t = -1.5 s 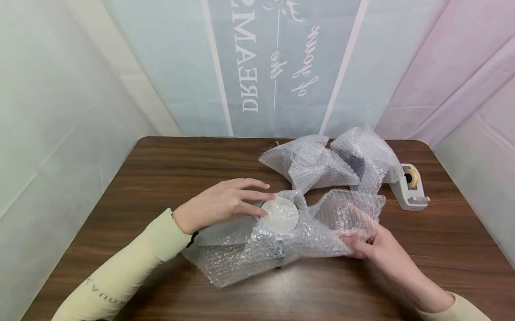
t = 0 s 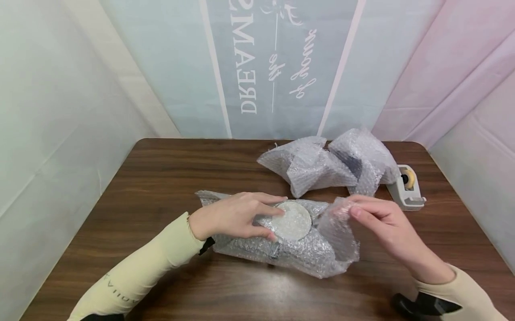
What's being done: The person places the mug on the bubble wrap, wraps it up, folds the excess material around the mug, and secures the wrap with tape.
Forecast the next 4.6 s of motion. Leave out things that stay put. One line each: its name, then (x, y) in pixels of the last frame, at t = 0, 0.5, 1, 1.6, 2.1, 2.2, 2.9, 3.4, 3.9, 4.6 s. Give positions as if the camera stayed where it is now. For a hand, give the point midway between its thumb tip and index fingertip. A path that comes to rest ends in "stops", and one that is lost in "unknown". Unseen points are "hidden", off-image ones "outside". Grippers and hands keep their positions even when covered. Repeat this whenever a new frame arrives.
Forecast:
bubble wrap sheet: (286, 236) (276, 238) (273, 239) (260, 232) (262, 231) (262, 231) (269, 230) (279, 235) (282, 235) (283, 238)
left hand: (284, 229) (284, 231) (283, 229) (228, 189) (209, 199) (206, 203) (234, 216) (282, 218) (289, 237) (294, 235)
right hand: (352, 213) (303, 224) (289, 240) (286, 250) (288, 249) (288, 249) (287, 247) (286, 245) (302, 225) (287, 243)

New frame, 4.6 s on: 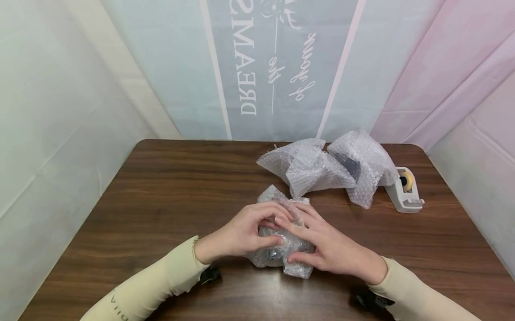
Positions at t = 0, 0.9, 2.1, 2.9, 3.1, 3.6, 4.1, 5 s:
left hand: (293, 236) (243, 262) (293, 225) (296, 230) (296, 230) (300, 234) (311, 234) (310, 236)
right hand: (286, 244) (291, 231) (294, 222) (318, 215) (321, 223) (314, 227) (315, 224) (427, 177)

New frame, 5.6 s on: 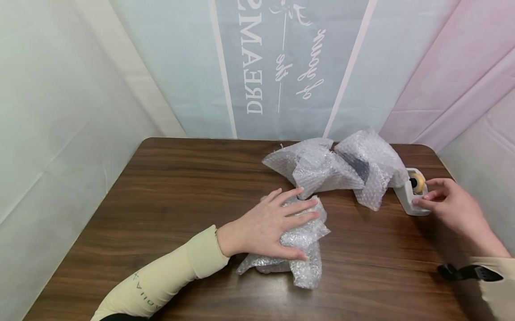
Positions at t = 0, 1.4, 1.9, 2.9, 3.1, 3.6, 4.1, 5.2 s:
strip of clear tape: hidden (410, 225) (335, 231) (315, 234) hidden hidden hidden hidden
right hand: (428, 193) (420, 229) (348, 234) (322, 236) (321, 238) (322, 245) (322, 248) (324, 243)

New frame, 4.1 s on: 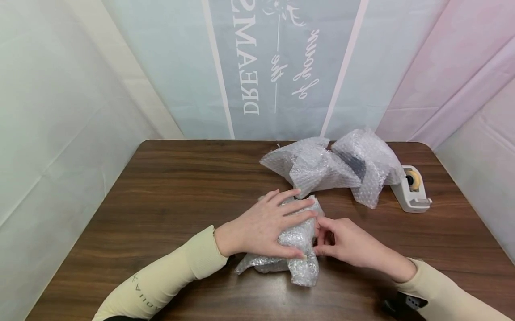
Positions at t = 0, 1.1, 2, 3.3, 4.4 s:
bubble wrap sheet: (291, 238) (291, 238) (285, 235) (239, 199) hidden
left hand: (315, 237) (316, 236) (268, 220) (241, 195) unknown
right hand: (319, 247) (321, 241) (319, 251) (276, 239) unknown

